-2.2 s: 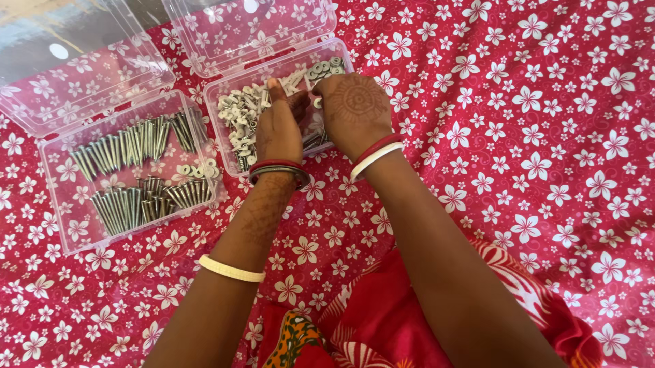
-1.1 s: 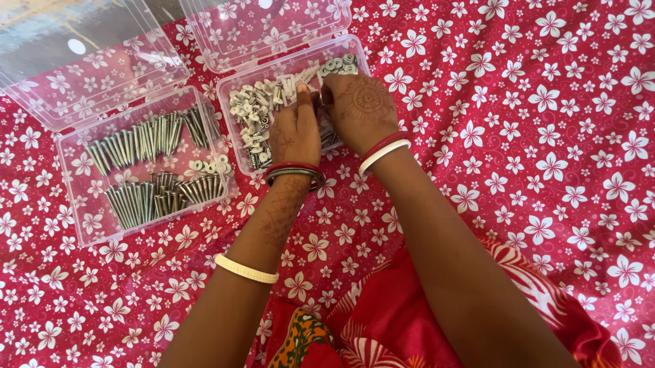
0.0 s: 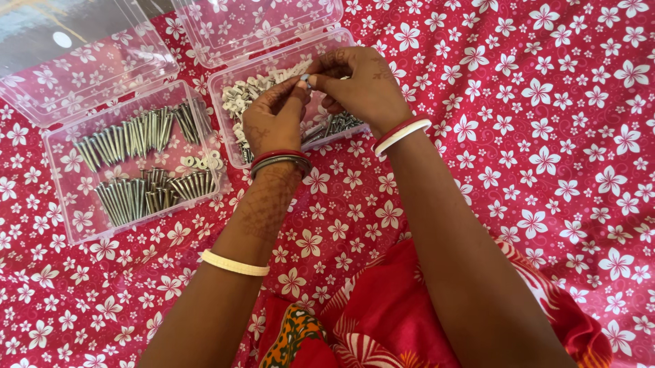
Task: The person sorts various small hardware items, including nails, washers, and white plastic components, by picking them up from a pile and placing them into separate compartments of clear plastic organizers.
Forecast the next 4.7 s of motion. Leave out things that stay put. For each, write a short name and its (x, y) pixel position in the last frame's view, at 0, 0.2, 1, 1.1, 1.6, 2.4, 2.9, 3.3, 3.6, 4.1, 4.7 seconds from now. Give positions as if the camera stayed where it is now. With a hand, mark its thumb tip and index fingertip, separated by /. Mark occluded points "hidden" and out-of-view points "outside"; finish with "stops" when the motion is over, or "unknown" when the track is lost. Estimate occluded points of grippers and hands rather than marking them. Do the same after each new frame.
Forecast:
small metal washer: (305, 78) (298, 76) (255, 84) (249, 89) (222, 113) (179, 165) (187, 170) (193, 171) hidden hidden hidden
left hand: (303, 85)/(300, 80) (294, 83)/(294, 77) (250, 93)/(249, 86) (243, 98)/(242, 91) (215, 122)/(214, 113) (174, 172)/(174, 163) (185, 175)/(181, 170) (192, 174)/(189, 166) (156, 160)/(167, 158) (63, 144)/(157, 112) (193, 83)/(256, 71)
right hand: (312, 79)/(312, 73) (306, 75)/(305, 70) (262, 82)/(260, 78) (258, 89)/(256, 83) (230, 113)/(227, 108) (185, 167)/(191, 155) (188, 171)/(188, 159) (192, 170)/(187, 158) (178, 169)/(175, 157) (180, 83)/(177, 91) (332, 42)/(313, 55)

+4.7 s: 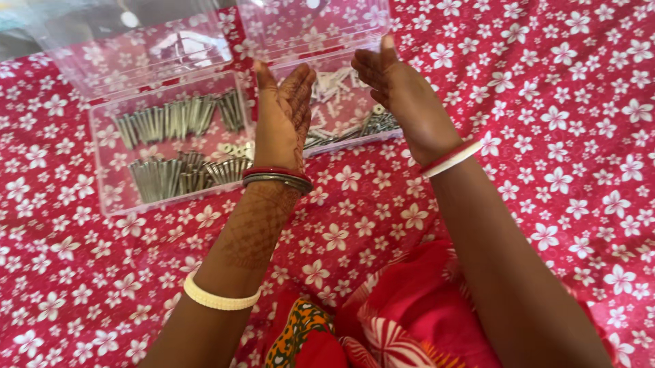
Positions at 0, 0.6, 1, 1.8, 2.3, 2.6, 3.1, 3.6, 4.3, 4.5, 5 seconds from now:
small metal washer: hidden hidden hidden hidden (356, 75) (316, 88) (245, 141) (239, 153) hidden hidden hidden
left hand: (254, 69)/(304, 65) (346, 75)/(354, 81) (350, 83)/(352, 94) (356, 86)/(358, 86) (348, 80)/(345, 75) (307, 92)/(307, 83) (238, 145)/(236, 139) (238, 153)/(232, 151) (205, 134)/(212, 130) (140, 118)/(196, 106) (196, 74)/(256, 58)
right hand: (393, 44)/(363, 55) (371, 103)/(370, 93) (383, 95)/(383, 88) (374, 91)/(378, 91) (358, 79)/(362, 73) (325, 88)/(323, 83) (248, 140)/(250, 131) (244, 144)/(245, 142) (219, 131)/(221, 118) (239, 91)/(229, 95) (313, 55)/(284, 56)

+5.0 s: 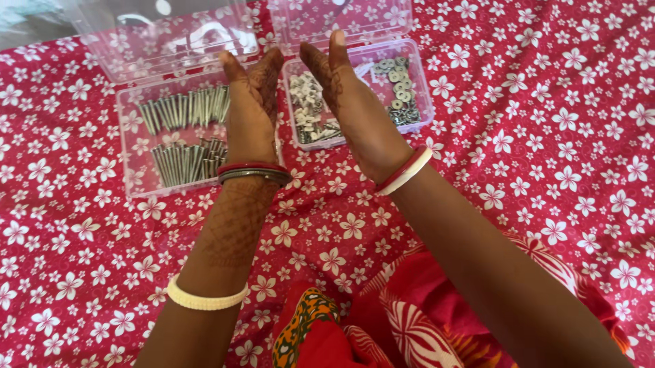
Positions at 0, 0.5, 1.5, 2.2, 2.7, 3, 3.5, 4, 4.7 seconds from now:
small metal washer: hidden hidden hidden hidden hidden hidden hidden (399, 95) (351, 103)
left hand: (219, 60)/(276, 47) (307, 50)/(344, 42) (383, 75)/(382, 104) (384, 76)/(389, 94) (382, 82)/(387, 98) (393, 97)/(392, 88) (381, 96)/(387, 87) (395, 97)/(396, 89) (344, 107)/(345, 98)
right hand: (342, 43)/(307, 46) (434, 26)/(389, 31) (400, 95)/(407, 99) (400, 97)/(404, 101) (409, 91)/(413, 90) (403, 96)/(401, 93) (407, 107)/(408, 94) (405, 92)/(404, 84) (362, 103)/(359, 99)

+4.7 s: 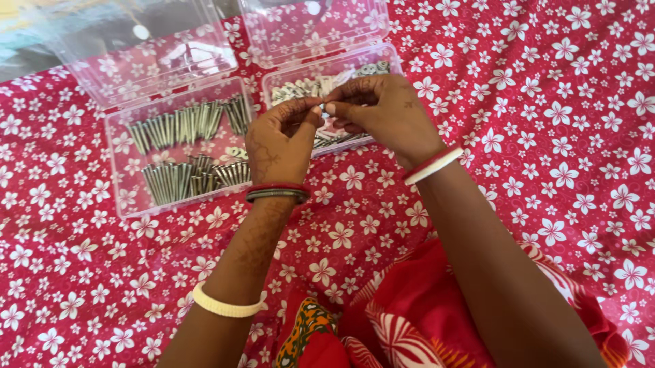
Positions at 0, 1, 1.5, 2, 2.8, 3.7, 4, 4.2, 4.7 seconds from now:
small metal washer: (322, 107) (240, 153) hidden hidden hidden hidden hidden hidden hidden
left hand: (316, 112)/(317, 103) (240, 156)/(234, 151) (244, 146)/(238, 145) (170, 121)/(209, 122) (220, 63)/(278, 64) (338, 65)/(370, 71) (359, 71)/(381, 88) (367, 70)/(387, 88) (354, 78)/(373, 86)
right hand: (333, 107)/(331, 103) (243, 151)/(244, 144) (243, 145)/(245, 147) (222, 131)/(227, 121) (335, 47)/(298, 57) (396, 71)/(381, 76) (398, 99)/(383, 87) (392, 97)/(398, 93) (393, 96)/(396, 98)

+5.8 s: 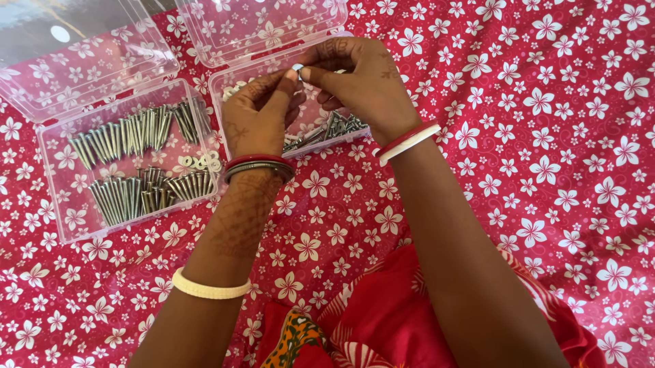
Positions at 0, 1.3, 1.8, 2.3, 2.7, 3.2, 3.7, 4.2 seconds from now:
small metal washer: (298, 71) (214, 123) (198, 147) (186, 163) (199, 167) hidden hidden hidden
left hand: (290, 77)/(292, 73) (204, 129)/(207, 121) (190, 153)/(192, 145) (183, 166)/(182, 161) (196, 167)/(195, 162) (201, 166)/(196, 159) (67, 149)/(124, 119) (120, 107)/(195, 81)
right hand: (305, 71)/(304, 65) (223, 122)/(219, 116) (205, 147)/(203, 139) (189, 162)/(189, 151) (197, 168)/(202, 155) (201, 168)/(207, 157) (165, 119)/(176, 104) (223, 69)/(205, 78)

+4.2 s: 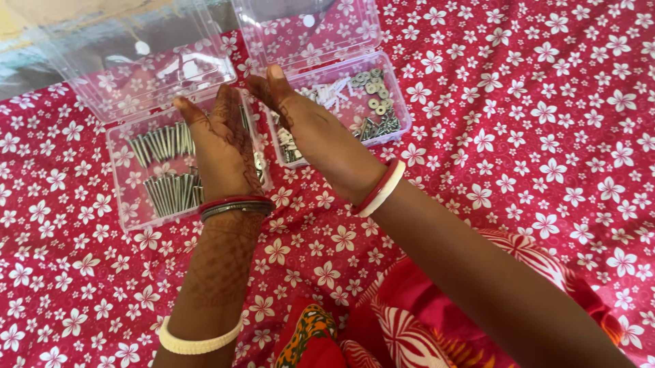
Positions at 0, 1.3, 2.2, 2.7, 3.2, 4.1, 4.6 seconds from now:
small metal washer: hidden hidden hidden (364, 97) (344, 77) (276, 112) (246, 144)
left hand: (175, 107)/(236, 86) (365, 99)/(370, 85) (362, 106)/(365, 90) (357, 100)/(357, 92) (336, 77)/(335, 74) (264, 114)/(265, 110) (236, 145)/(235, 142)
right hand: (278, 75)/(252, 83) (373, 100)/(388, 87) (371, 103)/(379, 95) (371, 88)/(370, 83) (352, 73)/(350, 69) (286, 108)/(281, 103) (250, 143)/(253, 135)

